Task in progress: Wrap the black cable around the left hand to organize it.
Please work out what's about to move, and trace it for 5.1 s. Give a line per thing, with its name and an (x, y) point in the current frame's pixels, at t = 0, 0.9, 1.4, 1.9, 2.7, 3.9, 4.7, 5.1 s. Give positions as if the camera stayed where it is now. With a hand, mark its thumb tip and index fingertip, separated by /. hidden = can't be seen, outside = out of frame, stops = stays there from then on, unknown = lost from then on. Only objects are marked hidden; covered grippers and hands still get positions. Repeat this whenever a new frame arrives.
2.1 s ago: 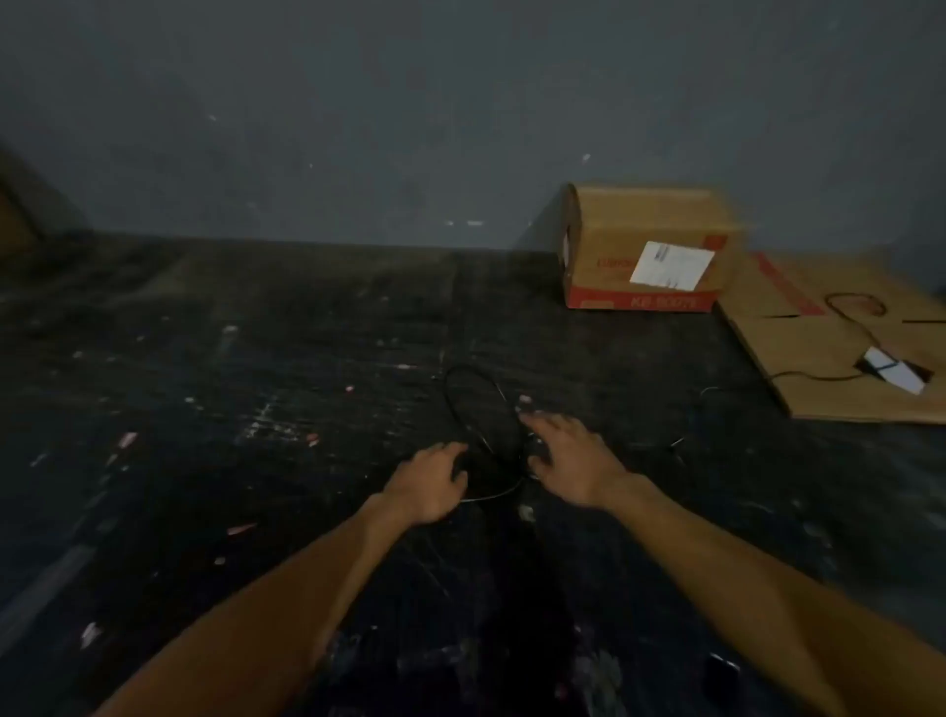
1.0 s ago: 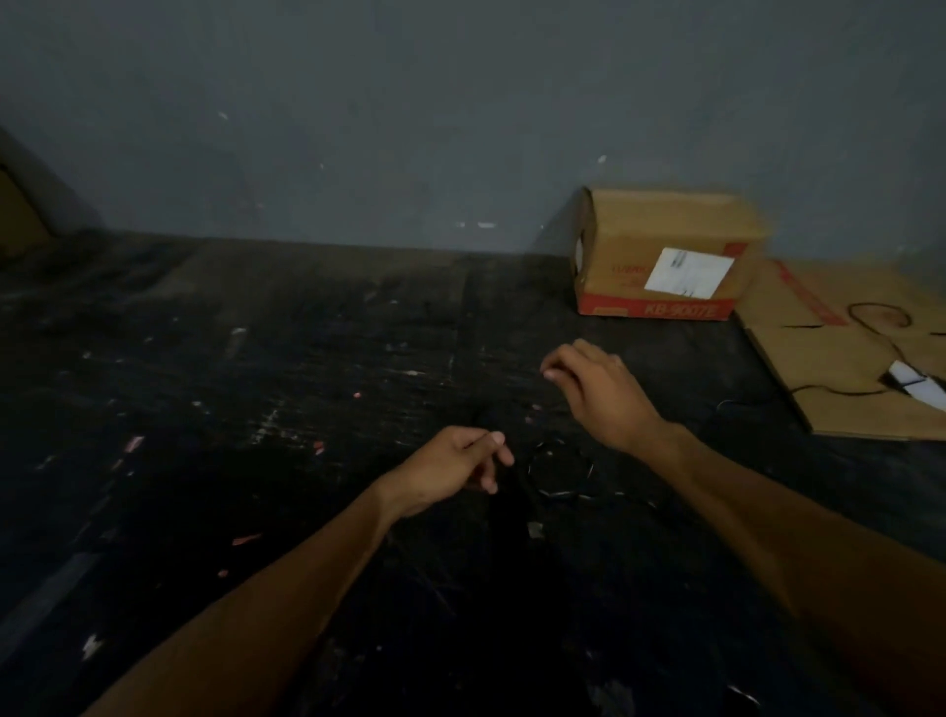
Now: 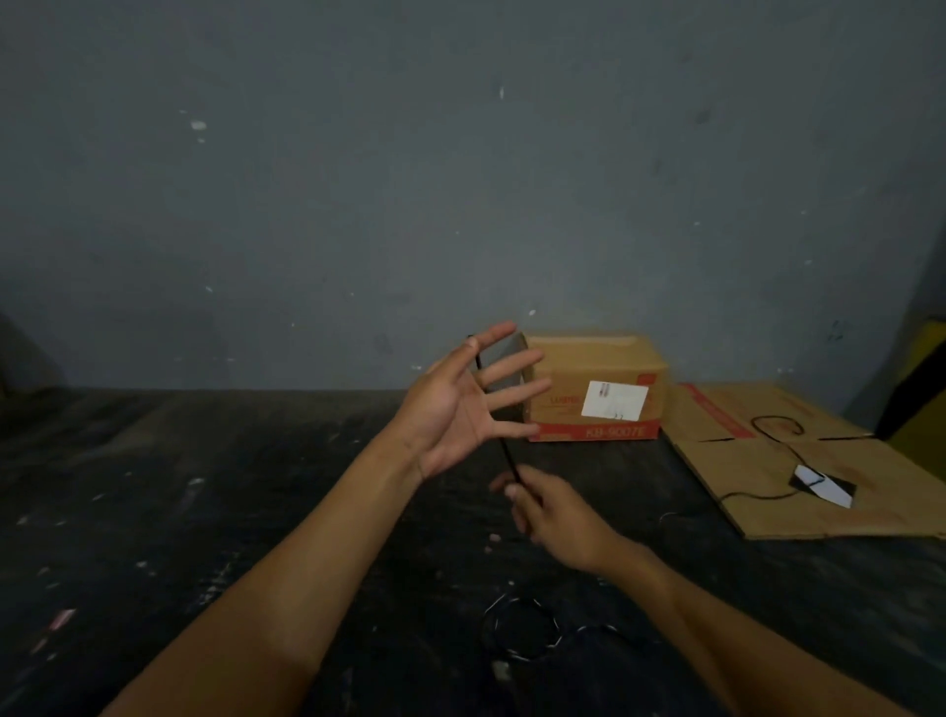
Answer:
black cable: (500, 436) (512, 456) (515, 447) (485, 429) (489, 481) (450, 444) (491, 483) (492, 440)
left hand: (484, 339)/(520, 328) (520, 428)/(555, 423) (530, 406)/(579, 391) (493, 374)/(531, 353) (506, 444)/(545, 435) (462, 399)/(495, 383) (510, 445)/(555, 435) (508, 400)/(558, 383)
right hand: (508, 485)/(490, 488) (526, 374)/(533, 368) (563, 425)/(548, 428) (465, 546)/(451, 561) (536, 358)/(539, 359) (456, 526)/(441, 542) (535, 382)/(532, 384) (517, 458)/(492, 466)

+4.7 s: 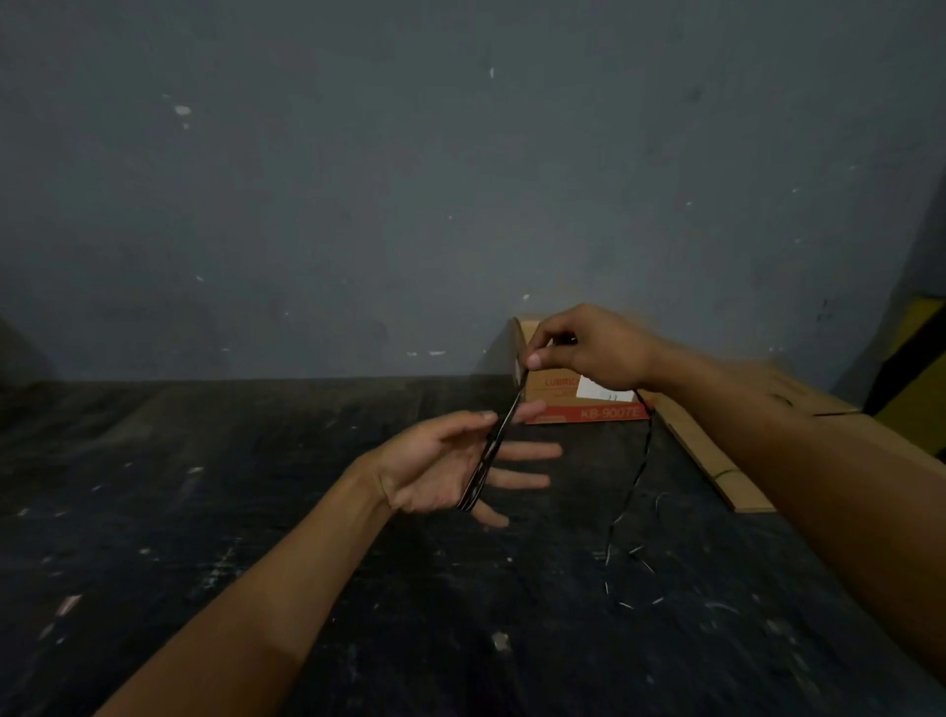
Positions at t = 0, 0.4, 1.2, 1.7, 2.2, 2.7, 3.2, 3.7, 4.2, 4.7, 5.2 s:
black cable: (486, 458) (487, 417) (449, 429) (486, 461) (480, 433) (463, 426) (471, 460) (479, 457) (464, 412) (446, 434) (478, 464)
left hand: (505, 420)/(548, 410) (502, 376)/(550, 359) (454, 387)/(488, 371) (502, 426)/(543, 416) (497, 393)/(541, 378) (468, 383)/(506, 367) (483, 420)/(521, 425) (496, 420)/(541, 408) (472, 374)/(517, 357) (453, 394)/(485, 382) (491, 424)/(529, 417)
right hand: (529, 360)/(525, 362) (512, 435)/(488, 444) (458, 488)/(451, 506) (504, 387)/(512, 383) (492, 482)/(471, 502) (432, 562)/(427, 590) (487, 429)/(493, 432) (516, 376)/(510, 382) (460, 525)/(446, 550) (461, 472)/(456, 492) (513, 367)/(512, 370)

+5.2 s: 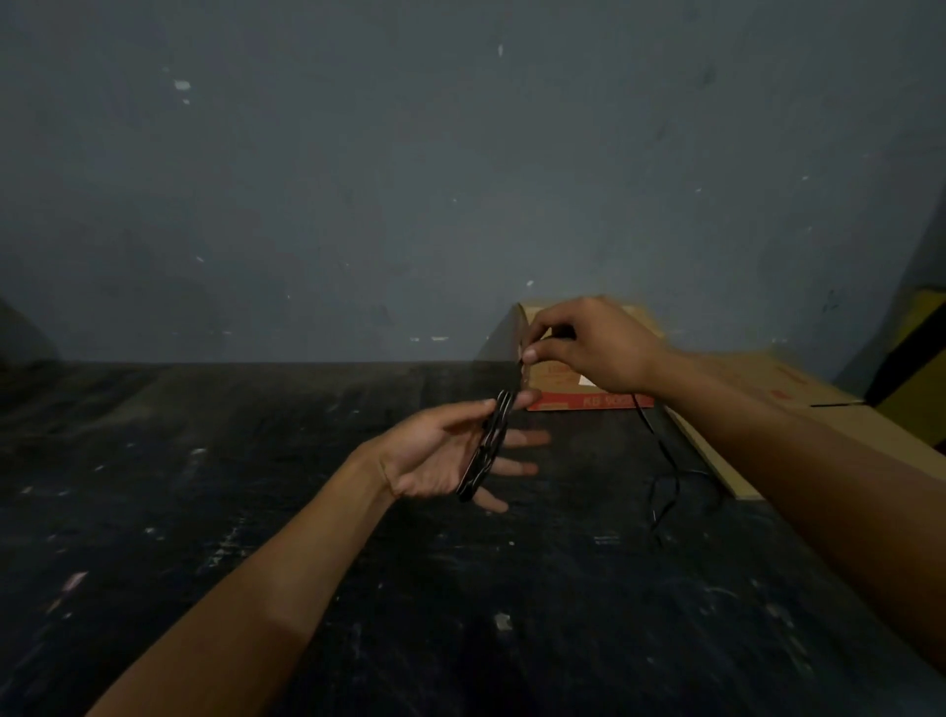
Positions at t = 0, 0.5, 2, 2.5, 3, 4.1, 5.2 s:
black cable: (486, 446) (501, 412) (506, 448) (497, 402) (481, 361) (496, 451) (464, 387)
left hand: (501, 406)/(539, 400) (516, 373)/(563, 360) (524, 410)/(558, 405) (509, 362)/(561, 344) (484, 319)/(524, 303) (514, 417)/(550, 408) (462, 348)/(494, 331)
right hand: (524, 350)/(522, 353) (531, 442)/(501, 445) (542, 335)/(549, 334) (541, 396)/(521, 406) (469, 486)/(456, 516) (531, 352)/(530, 352) (460, 491)/(445, 512)

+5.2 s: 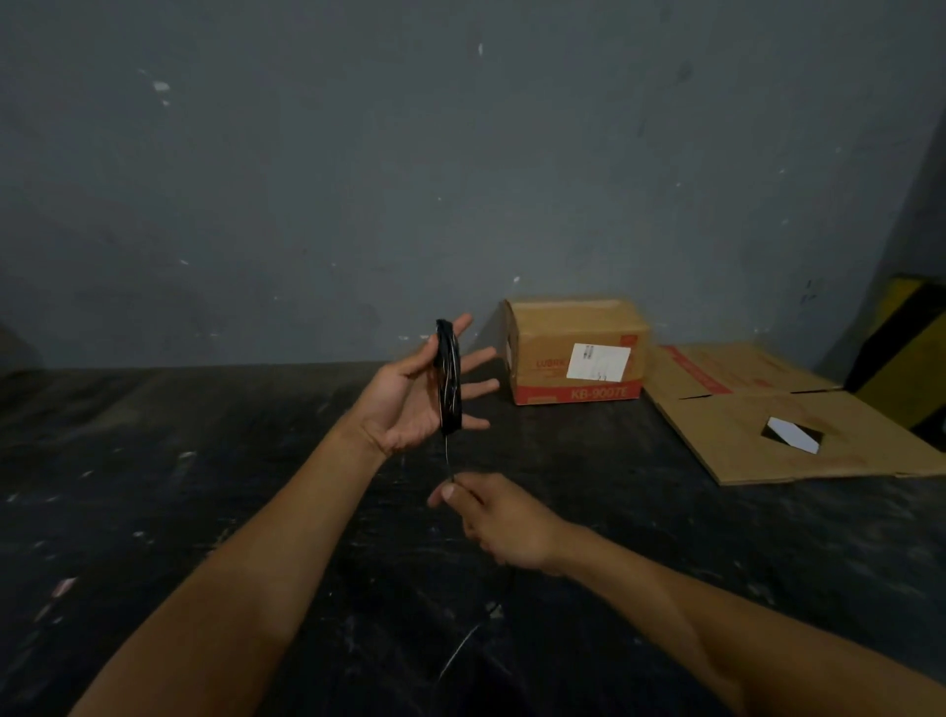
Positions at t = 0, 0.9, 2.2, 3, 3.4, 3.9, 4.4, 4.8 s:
black cable: (448, 378) (483, 448) (451, 365) (474, 393) (485, 409) (490, 412) (493, 417) (517, 419)
left hand: (445, 340)/(476, 323) (496, 420)/(528, 413) (437, 326)/(464, 304) (467, 359)/(484, 334) (475, 371)/(499, 343) (488, 382)/(510, 356) (495, 387)/(519, 365) (481, 399)/(501, 388)
right hand: (446, 480)/(432, 501) (516, 365)/(518, 369) (477, 444)/(461, 452) (496, 423)/(491, 417) (496, 419)/(491, 399) (491, 427)/(493, 425) (487, 427)/(480, 430) (523, 424)/(515, 434)

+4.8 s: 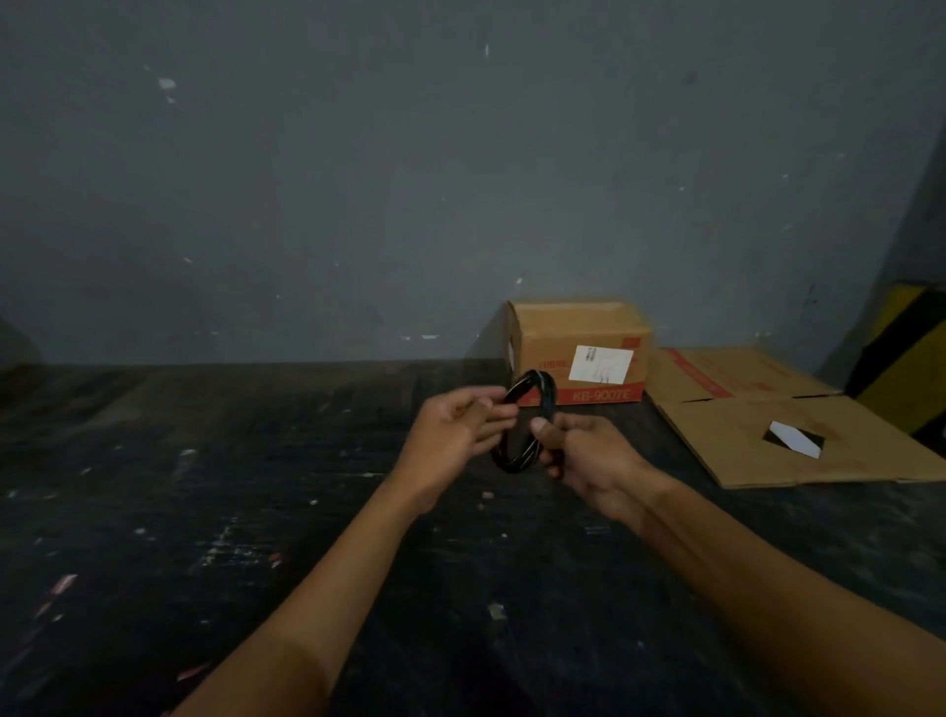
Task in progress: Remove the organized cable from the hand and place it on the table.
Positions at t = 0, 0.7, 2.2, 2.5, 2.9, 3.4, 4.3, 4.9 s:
black cable: (525, 420) (547, 502) (560, 602) (567, 592) (565, 589) (550, 538) (564, 535) (568, 552)
thin black zip tie: hidden hidden (654, 704) (575, 557) (562, 549) (551, 506) (551, 524) (550, 517)
left hand: (489, 399)/(509, 389) (557, 525)/(556, 505) (543, 576)/(546, 571) (557, 570)/(559, 562) (557, 558)/(562, 557) (533, 513)/(541, 509) (551, 520)/(559, 514) (550, 536)/(550, 541)
right hand: (530, 425)/(522, 435) (553, 496)/(559, 512) (664, 709)/(663, 699) (577, 577)/(584, 563) (571, 563)/(574, 559) (562, 564)/(569, 561) (551, 547)/(555, 535) (563, 554)/(558, 541)

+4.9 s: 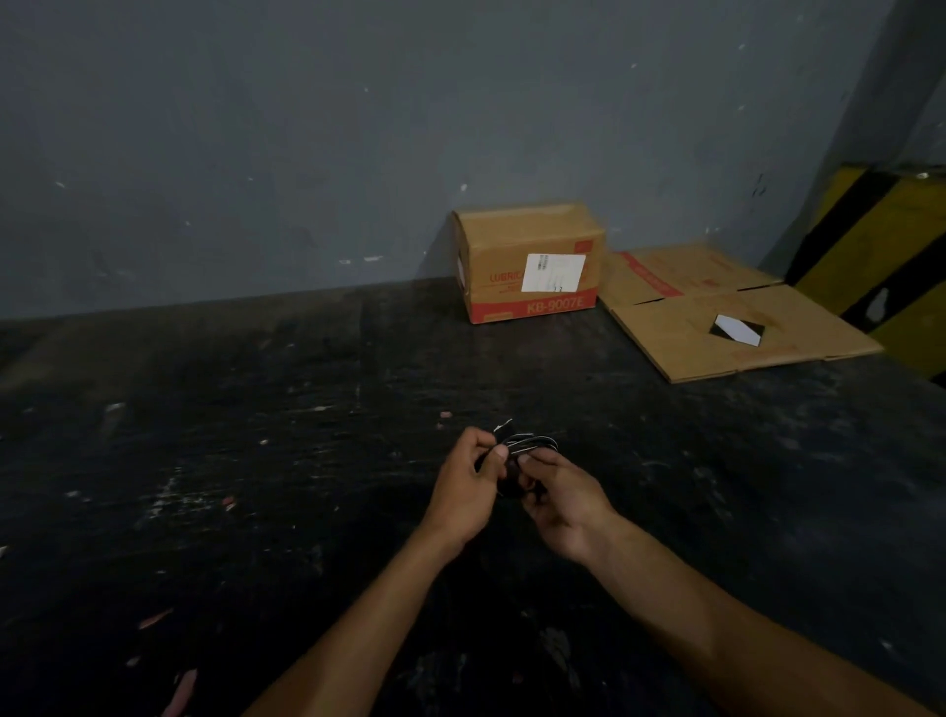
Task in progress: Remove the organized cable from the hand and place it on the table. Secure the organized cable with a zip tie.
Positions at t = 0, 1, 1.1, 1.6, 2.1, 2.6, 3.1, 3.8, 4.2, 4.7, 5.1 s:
black cable: (522, 460) (518, 481) (515, 478) (517, 474) (511, 441) (516, 482) (553, 509) (534, 500) (522, 501) (526, 498) (504, 502)
thin black zip tie: (503, 429) (510, 456) (513, 452) (525, 434) (546, 424) hidden hidden hidden hidden hidden hidden
small black strap: (724, 683) (724, 683) (724, 683) (724, 683) (724, 683) (724, 683) (713, 656) (573, 472) (556, 469) (539, 459) (519, 465)
left hand: (503, 447)/(503, 452) (512, 468)/(515, 469) (512, 465)/(515, 466) (515, 455)/(503, 437) (491, 444)/(493, 432) (503, 461)/(505, 452) (545, 480)/(545, 471) (545, 469)/(554, 489) (537, 453)/(551, 480) (523, 459)/(543, 467) (501, 463)/(518, 471)
right hand: (517, 462)/(511, 451) (526, 448)/(519, 447) (527, 446)/(520, 446) (536, 427)/(531, 431) (556, 424)/(548, 413) (612, 534)/(606, 530) (720, 692)/(717, 668) (566, 449)/(575, 476) (554, 450)/(570, 479) (549, 476)/(528, 457) (545, 466)/(536, 467)

